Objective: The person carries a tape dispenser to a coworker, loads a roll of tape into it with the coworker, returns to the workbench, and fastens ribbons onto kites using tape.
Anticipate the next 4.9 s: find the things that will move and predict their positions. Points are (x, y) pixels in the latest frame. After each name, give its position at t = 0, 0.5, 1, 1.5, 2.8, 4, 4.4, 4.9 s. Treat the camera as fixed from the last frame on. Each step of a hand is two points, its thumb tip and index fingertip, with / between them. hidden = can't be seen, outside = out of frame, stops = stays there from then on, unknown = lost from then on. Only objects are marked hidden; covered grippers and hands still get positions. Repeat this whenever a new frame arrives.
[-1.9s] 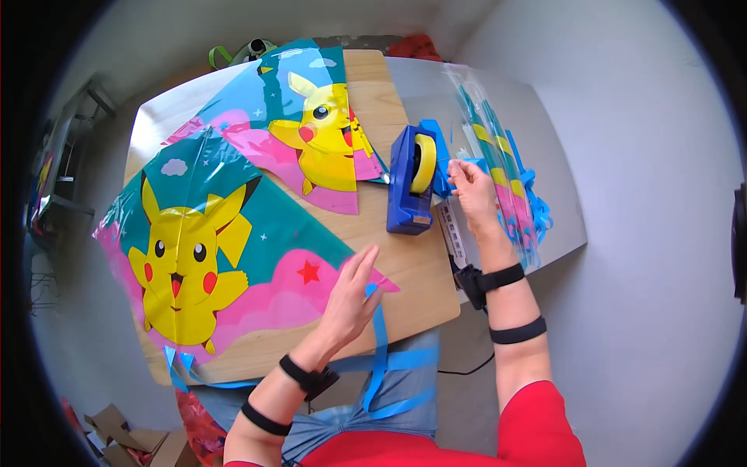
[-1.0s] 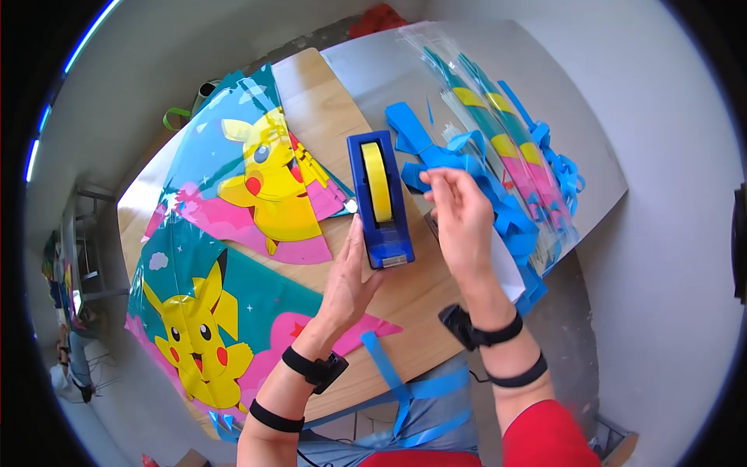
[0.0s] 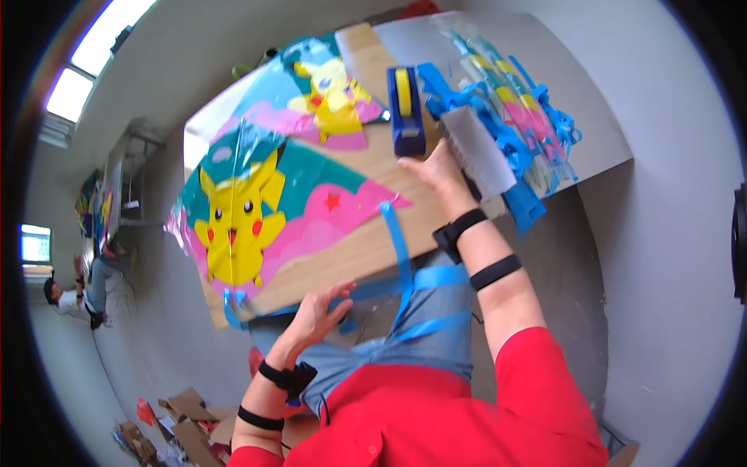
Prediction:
blue tape dispenser: (406, 111) (406, 111) (404, 107) (420, 96) (696, 361) outside stops
left hand: (350, 304)/(352, 284) (340, 336)/(345, 316) (402, 302)/(417, 283) (388, 263)/(390, 236) unknown
right hand: (403, 163)/(445, 136) (436, 289)/(443, 262) (389, 143)/(432, 125) (415, 116)/(434, 112) unknown

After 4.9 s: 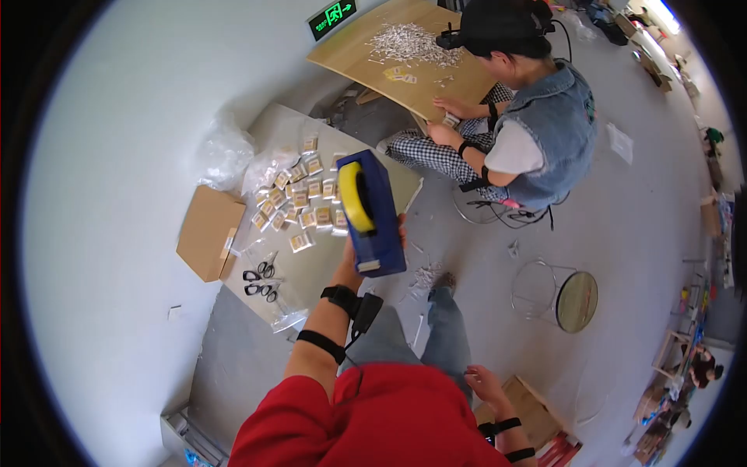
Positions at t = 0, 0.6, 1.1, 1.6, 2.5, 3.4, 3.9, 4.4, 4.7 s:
blue tape dispenser: (369, 214) (407, 134) (408, 139) (412, 140) (485, 38) stops
left hand: (353, 208)/(392, 208) (382, 145)/(416, 147) (388, 165)/(416, 164) (393, 168)/(419, 163) (430, 129)/(434, 135) (459, 298)/(443, 291) (459, 300)/(445, 291) unknown
right hand: (467, 378)/(470, 368) (495, 301)/(492, 291) unknown

